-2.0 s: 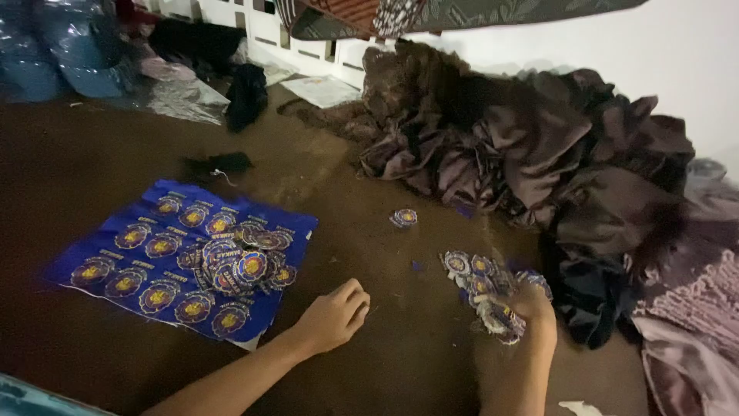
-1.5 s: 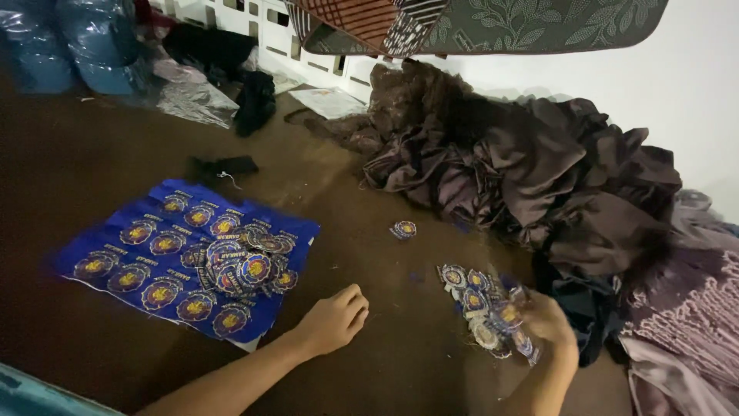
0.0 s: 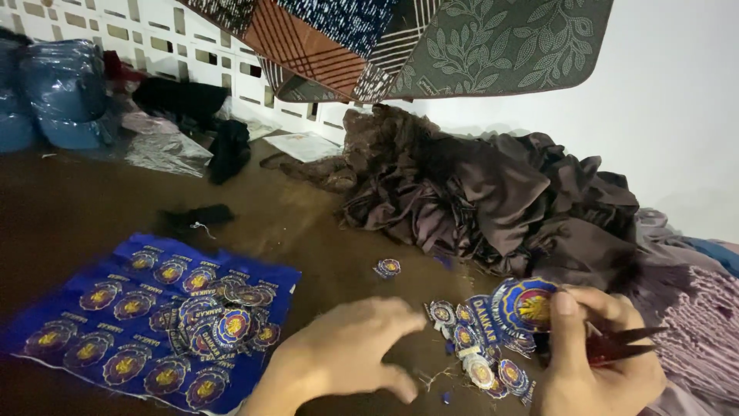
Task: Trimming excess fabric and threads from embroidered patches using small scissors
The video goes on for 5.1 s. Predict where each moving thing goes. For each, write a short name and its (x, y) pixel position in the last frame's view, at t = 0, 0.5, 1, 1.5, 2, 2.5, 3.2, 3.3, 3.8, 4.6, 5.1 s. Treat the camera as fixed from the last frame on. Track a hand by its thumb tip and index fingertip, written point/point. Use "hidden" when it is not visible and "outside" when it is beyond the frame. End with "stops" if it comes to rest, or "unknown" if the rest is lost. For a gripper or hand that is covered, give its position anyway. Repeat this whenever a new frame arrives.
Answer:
blue embroidered DAMKAR patch: (520, 309) (442, 272) (418, 276) (388, 266) (399, 276) (404, 280) (415, 294) (416, 295) (408, 254) (439, 281) (466, 288)
small red-handled thread snips: (618, 344) (494, 324) (525, 331) (528, 308) (467, 321) (470, 321) (510, 346) (492, 325) (524, 322) (523, 332) (546, 339)
left hand: (412, 398)/(418, 326) (435, 296)/(439, 281) (426, 298)/(419, 280) (416, 290)/(410, 273) (427, 298)/(424, 286) (432, 303)/(428, 288) (420, 320)/(422, 265) (427, 323)/(423, 266) (406, 276)/(415, 250) (427, 298)/(414, 276) (421, 287)/(421, 276)
right hand: (560, 300)/(569, 296) (439, 336)/(473, 270) (472, 315)/(478, 306) (511, 310)/(532, 290) (454, 329)/(474, 304) (459, 325)/(472, 299) (442, 325)/(477, 278) (430, 321)/(449, 289) (468, 308)/(472, 301) (473, 314)/(470, 286) (494, 304)/(498, 306)

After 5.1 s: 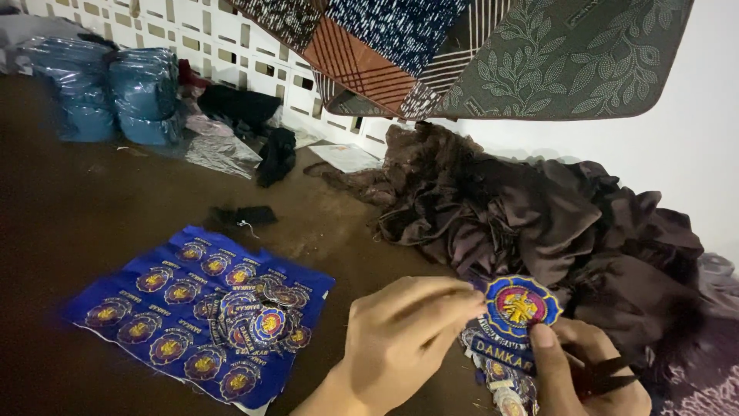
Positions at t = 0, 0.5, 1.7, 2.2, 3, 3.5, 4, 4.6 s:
blue embroidered DAMKAR patch: (516, 315) (503, 323) (500, 316) (483, 324) (525, 321) (515, 325) (459, 290) (448, 290)
small red-handled thread snips: (600, 379) (581, 376) (486, 343) (526, 366) (601, 378) (587, 378) (555, 381) (484, 331)
left hand: (473, 309)/(476, 299) (475, 328)/(474, 320) (464, 337)/(458, 331) (455, 326)/(450, 319) (455, 332)/(457, 329) (478, 361)/(468, 348) (453, 309)/(469, 291) (453, 322)/(456, 287)
right hand: (543, 335)/(546, 338) (525, 342)/(529, 340) (473, 343)/(497, 336) (492, 341)/(529, 332) (547, 340)/(553, 332) (532, 341)/(540, 333) (526, 334)/(575, 339) (461, 324)/(494, 318)

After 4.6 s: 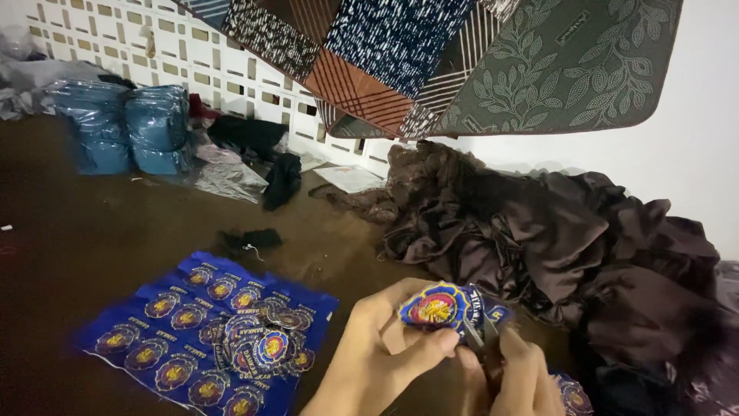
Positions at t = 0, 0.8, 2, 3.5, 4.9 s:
blue embroidered DAMKAR patch: (445, 310) (450, 333) (446, 309) (447, 336) (434, 308)
small red-handled thread snips: (488, 350) (506, 348) (502, 356) (491, 342) (486, 354)
left hand: (450, 341)/(454, 306) (445, 340)/(442, 345) (444, 325)/(442, 300) (452, 343)/(451, 346) (430, 310)/(431, 295)
right hand: (465, 343)/(498, 336) (479, 346)/(506, 347) (475, 356)/(518, 362) (476, 348)/(501, 346) (479, 367)/(509, 343)

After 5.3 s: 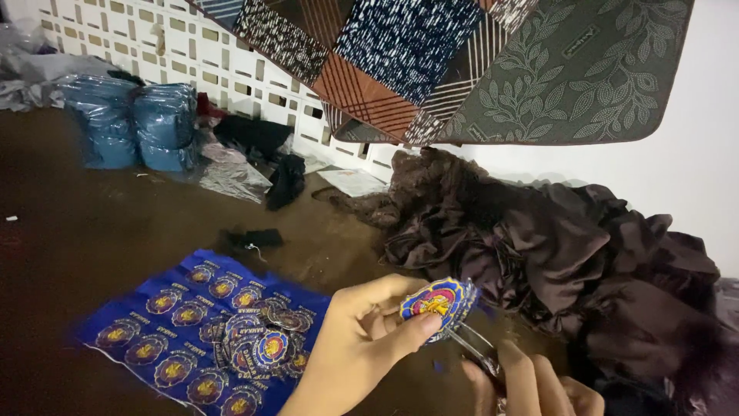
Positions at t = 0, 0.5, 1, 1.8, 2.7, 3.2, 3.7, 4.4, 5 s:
blue embroidered DAMKAR patch: (441, 307) (443, 310) (442, 313) (445, 320) (445, 318) (436, 313) (442, 323) (436, 333) (438, 335)
small red-handled thread snips: (482, 352) (472, 354) (467, 359) (462, 359) (455, 358) (482, 352) (486, 351) (475, 350) (475, 352)
left hand: (435, 327)/(443, 299) (434, 322)/(429, 328) (433, 319)/(401, 346) (434, 320)/(418, 343) (427, 319)/(405, 344) (433, 322)/(425, 307) (437, 339)/(432, 316) (439, 344)/(430, 350) (439, 346)/(434, 348)
right hand: (468, 357)/(504, 344) (456, 357)/(492, 337) (458, 360)/(495, 340) (441, 367)/(486, 349) (444, 358)/(475, 364) (461, 353)/(502, 354) (461, 351)/(506, 353) (464, 357)/(488, 352) (465, 362)/(491, 359)

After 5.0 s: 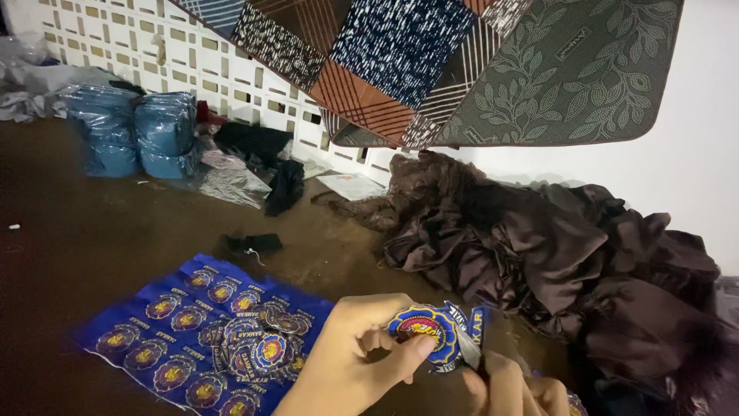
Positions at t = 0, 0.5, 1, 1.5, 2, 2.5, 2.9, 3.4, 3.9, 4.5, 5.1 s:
blue embroidered DAMKAR patch: (432, 334) (433, 331) (439, 333) (442, 325) (415, 367) (386, 393) (384, 385) (387, 386) stops
small red-handled thread snips: (472, 352) (479, 360) (482, 354) (497, 350) (442, 380) (411, 414) stops
left hand: (433, 345)/(429, 347) (434, 343)/(436, 342) (436, 347)/(439, 346) (442, 340)/(446, 329) (418, 393)/(426, 372) (386, 403)/(395, 391) (384, 393)/(392, 380) (388, 394)/(394, 382) (388, 397)/(392, 391) (388, 397)/(393, 385) (390, 401)/(394, 398)
right hand: (463, 362)/(488, 359) (462, 369)/(502, 365) (474, 358)/(513, 365) (479, 359)/(508, 361) (438, 386)/(453, 398) outside/(417, 400) outside/(424, 404) outside/(424, 405) outside/(422, 404) outside/(423, 406) outside/(420, 415)

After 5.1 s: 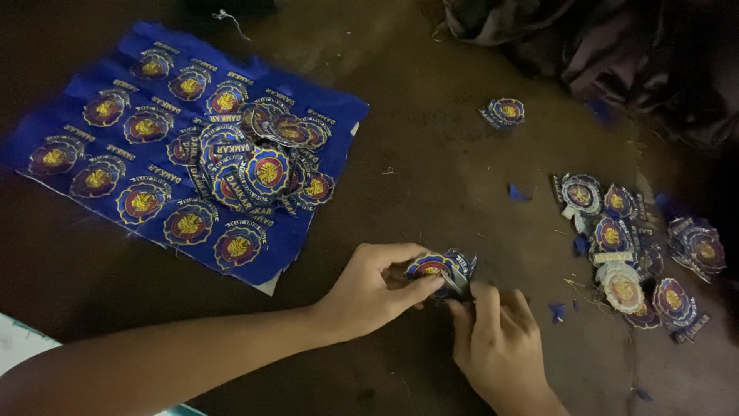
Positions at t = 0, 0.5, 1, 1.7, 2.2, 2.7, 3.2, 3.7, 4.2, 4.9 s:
blue embroidered DAMKAR patch: (438, 270) (431, 266) (448, 260) (445, 258) (446, 251) (431, 229) (433, 229) (431, 229) (428, 231) (432, 235)
small red-handled thread snips: (462, 289) (495, 281) (515, 297) (503, 303) (514, 294) (455, 284) (457, 280) (455, 278) (453, 281) (445, 274)
left hand: (436, 288)/(441, 282) (426, 277)/(432, 272) (439, 292)/(448, 263) (431, 270)/(440, 257) (435, 297)/(450, 262) (426, 267)/(433, 245) (428, 269)/(433, 251) (428, 269)/(437, 246) (428, 274)/(436, 256) (426, 275)/(434, 258)
right hand: (458, 300)/(471, 294) (495, 298)/(499, 286) (476, 288)/(475, 286) (464, 296)/(457, 287) (476, 288)/(475, 270) (451, 295)/(470, 282) (451, 293)/(469, 284) (454, 293)/(470, 277) (454, 293)/(467, 278) (451, 293)/(459, 286)

